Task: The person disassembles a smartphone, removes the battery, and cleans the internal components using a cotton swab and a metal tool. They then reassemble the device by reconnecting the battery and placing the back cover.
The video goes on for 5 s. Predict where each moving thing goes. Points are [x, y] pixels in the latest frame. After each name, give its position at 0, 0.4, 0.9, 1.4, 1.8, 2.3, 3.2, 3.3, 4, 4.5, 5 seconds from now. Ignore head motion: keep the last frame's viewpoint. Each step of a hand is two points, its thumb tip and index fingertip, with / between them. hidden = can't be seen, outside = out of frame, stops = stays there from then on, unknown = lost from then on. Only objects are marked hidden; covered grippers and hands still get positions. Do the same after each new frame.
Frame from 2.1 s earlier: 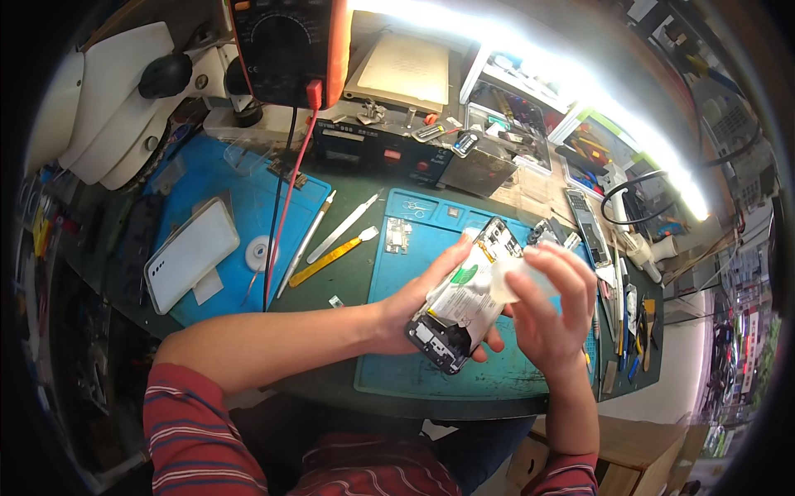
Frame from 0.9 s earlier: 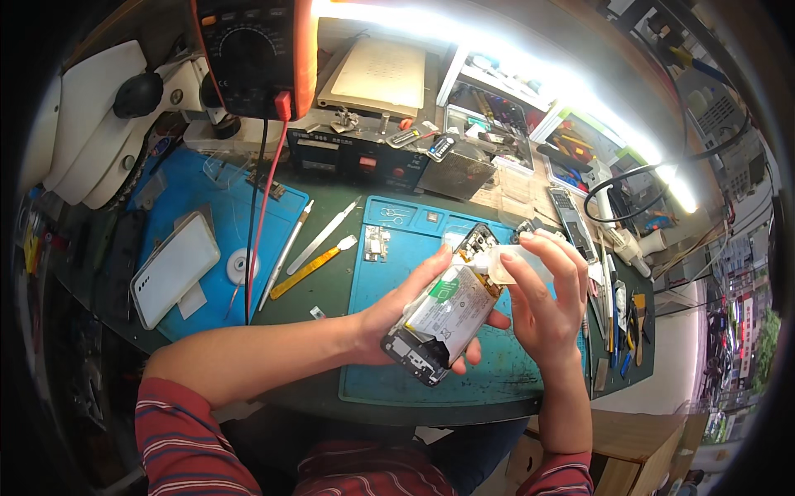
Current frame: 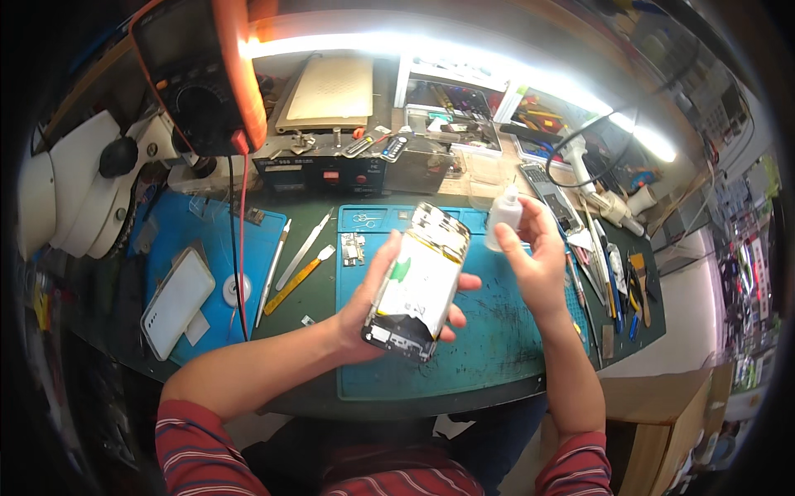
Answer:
opened smartphone with exposed battery: [417, 283] [404, 266] [396, 275] [392, 273] [395, 295] [391, 309] [393, 308] [391, 308] [391, 324] [360, 292] [387, 296]
small translucent squeeze bottle: [503, 222] [498, 238] stops
left hand: [390, 225]/[460, 253] [360, 214]/[433, 231] [363, 258]/[410, 265] [396, 268]/[399, 242] [405, 314]/[414, 276] [396, 321]/[400, 304] [394, 315]/[395, 311] [395, 319]/[393, 325] [383, 317]/[387, 324] [318, 235]/[410, 285] [353, 233]/[438, 279]
right hand: [498, 229]/[511, 198] [500, 258]/[523, 215] [379, 316]/[404, 320] [381, 311]/[386, 317] [399, 341]/[408, 353] [390, 353]/[406, 366] [383, 361]/[392, 361] [386, 361]/[388, 364] [394, 352]/[414, 377] [549, 222]/[535, 208] [492, 260]/[510, 219]

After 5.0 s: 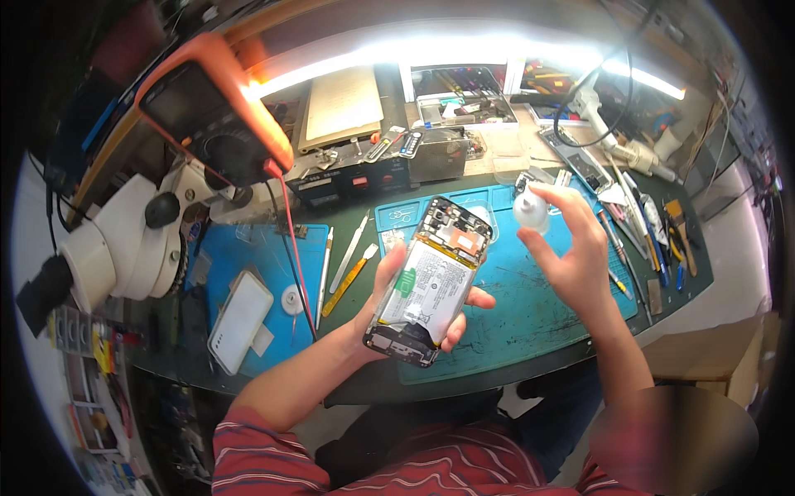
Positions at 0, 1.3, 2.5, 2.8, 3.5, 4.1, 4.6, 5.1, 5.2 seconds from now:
opened smartphone with exposed battery: [431, 281] [434, 295] [438, 278] [443, 271] [427, 284] [425, 295] [423, 287] [411, 268] [410, 271]
small translucent squeeze bottle: [530, 212] [491, 252] [539, 221] stops
left hand: [390, 230]/[477, 258] [408, 235]/[488, 272] [403, 240]/[475, 252] [413, 263]/[462, 264] [444, 304]/[443, 250] [439, 321]/[447, 269] [439, 303]/[439, 253] [395, 270]/[432, 227] [375, 264]/[437, 230]
right hand: [525, 232]/[534, 190] [496, 279]/[475, 243] [568, 236]/[577, 193] [431, 317]/[461, 323] [424, 332]/[447, 338] [436, 345]/[461, 350] [434, 341]/[452, 337] [440, 300]/[437, 285] [447, 296]/[443, 279]

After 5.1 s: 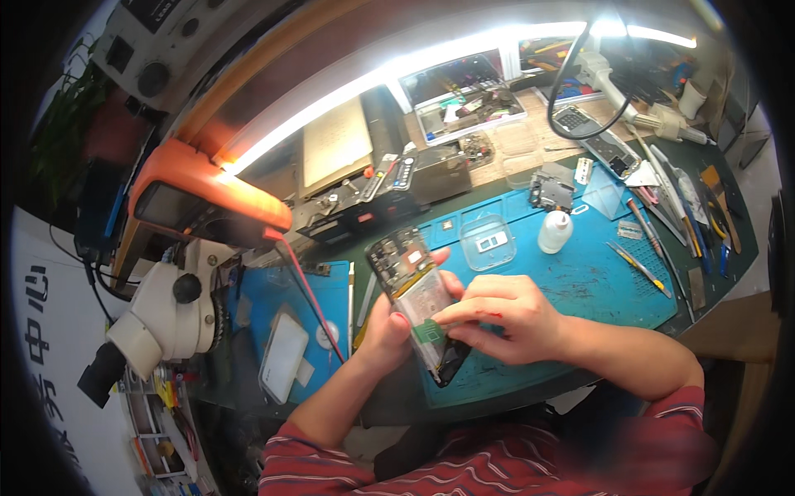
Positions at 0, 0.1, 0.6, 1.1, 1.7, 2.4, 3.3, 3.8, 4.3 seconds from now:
opened smartphone with exposed battery: [420, 304] [421, 306] [416, 305] [523, 331] stops
white wiping cloth: [642, 176] [642, 176] [642, 176] [642, 176] [642, 176] [627, 169] [472, 323] [441, 348] [466, 339]
left hand: [391, 322]/[444, 252] [371, 318]/[451, 252] [382, 351]/[434, 241] [380, 393]/[364, 225] [458, 393]/[433, 287] [442, 403]/[407, 306] [467, 374]/[397, 290] [468, 348]/[440, 298] [462, 329]/[462, 326]
right hand: [452, 333]/[444, 322] [458, 328]/[449, 316] [451, 311]/[463, 294] [548, 328]/[545, 310] [635, 368]/[648, 346] [637, 177]/[636, 166] [500, 328]/[490, 317] [471, 367]/[458, 357] [481, 347]/[468, 340]

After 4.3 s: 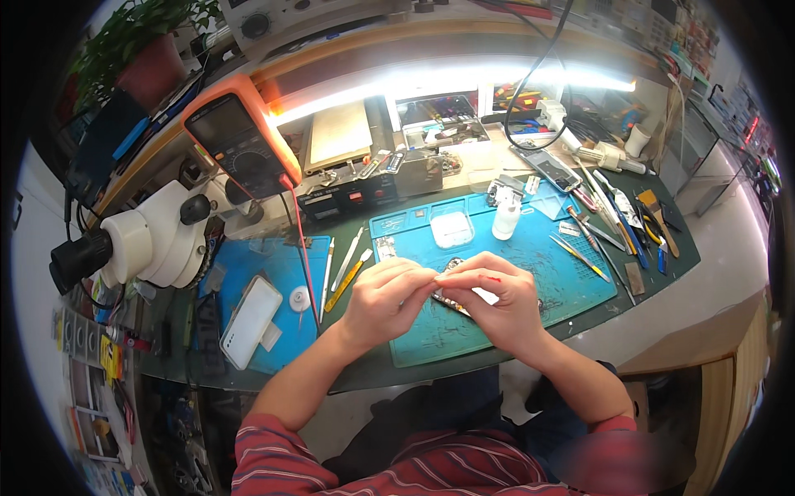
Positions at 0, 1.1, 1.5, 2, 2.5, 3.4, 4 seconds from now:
white wiping cloth: [437, 284] [449, 295] [442, 289] [444, 286] [437, 271] [502, 247] [617, 204]
left hand: [431, 284]/[433, 277] [440, 298]/[451, 283] [436, 287]/[442, 275] [434, 283]/[449, 279] [430, 271]/[442, 267] [319, 272]/[451, 284] [276, 321]/[417, 353]
right hand: [449, 292]/[440, 280] [438, 335]/[408, 312] [468, 349]/[435, 294] [446, 292]/[447, 269] [500, 251]/[505, 221] [513, 249]/[514, 236] [629, 209]/[629, 193]

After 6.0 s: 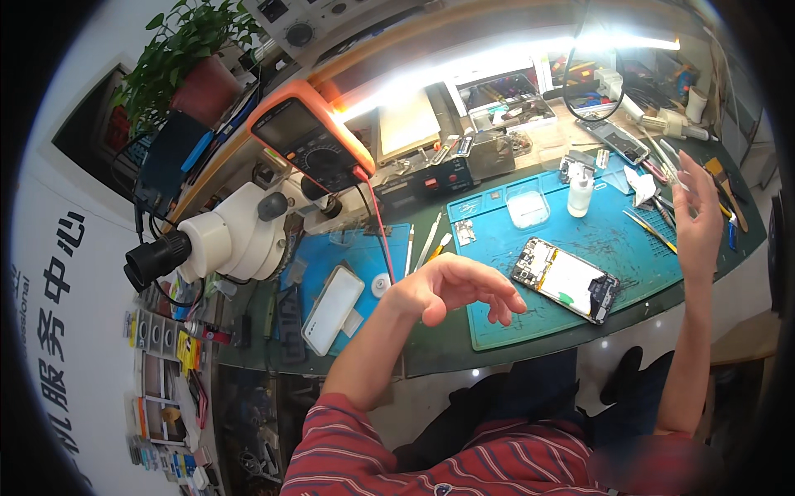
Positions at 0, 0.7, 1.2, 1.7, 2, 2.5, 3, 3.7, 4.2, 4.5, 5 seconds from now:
opened smartphone with exposed battery: [565, 280] [565, 280] [565, 280] [561, 261] [502, 242] [500, 243] [505, 242] [511, 257] [506, 256] [499, 255] [485, 250]
left hand: [415, 322]/[509, 287] [383, 206]/[493, 192] [389, 198]/[495, 194] [461, 219]/[469, 187] [454, 236]/[526, 220] [445, 213]/[527, 217] [496, 245]/[530, 234] [497, 262]/[534, 251] [500, 266]/[527, 244] [496, 257]/[510, 237] [488, 249]/[497, 236]
right hand: [682, 186]/[682, 154] [571, 302]/[584, 224] [579, 284]/[588, 229] [575, 296]/[586, 236] [510, 291]/[534, 240] [525, 270]/[511, 252] [492, 283]/[509, 276] [487, 317]/[513, 307] [486, 300]/[498, 307] [484, 299]/[503, 303] [480, 288]/[490, 303]

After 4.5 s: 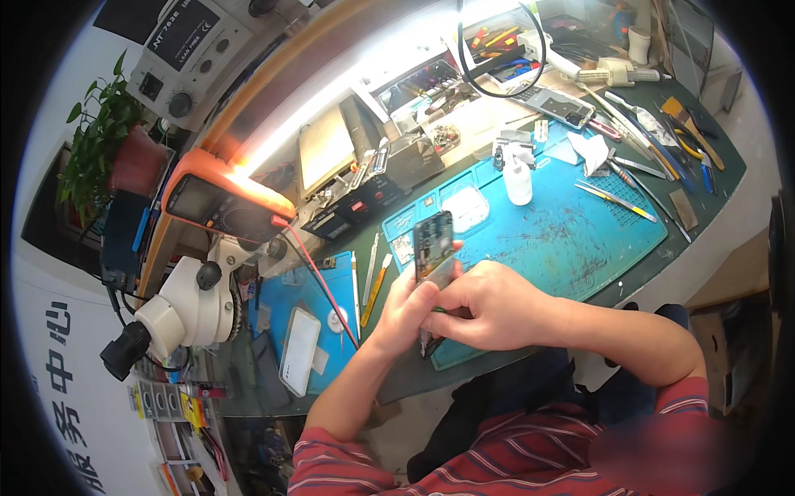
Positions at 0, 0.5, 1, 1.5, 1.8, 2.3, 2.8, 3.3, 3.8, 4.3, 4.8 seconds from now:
opened smartphone with exposed battery: [435, 273] [422, 269] [440, 295] [445, 298] [442, 294] [432, 285] [443, 296] [445, 300] [440, 296] [419, 273] [438, 277]
left hand: [428, 280]/[450, 245] [419, 271]/[438, 246] [438, 299]/[455, 266] [432, 291]/[462, 273] [429, 279]/[460, 269] [438, 284]/[445, 260] [438, 294]/[457, 274] [433, 291]/[468, 278] [430, 298]/[463, 269] [417, 302]/[429, 236] [437, 311]/[446, 230]
right hand: [426, 325]/[451, 321] [421, 313]/[438, 323] [442, 336]/[469, 341] [440, 327]/[467, 342] [437, 323]/[468, 338] [433, 338]/[449, 323] [443, 335]/[455, 343] [440, 329]/[466, 344] [439, 341]/[470, 344] [435, 326]/[471, 310] [598, 144]/[601, 134]

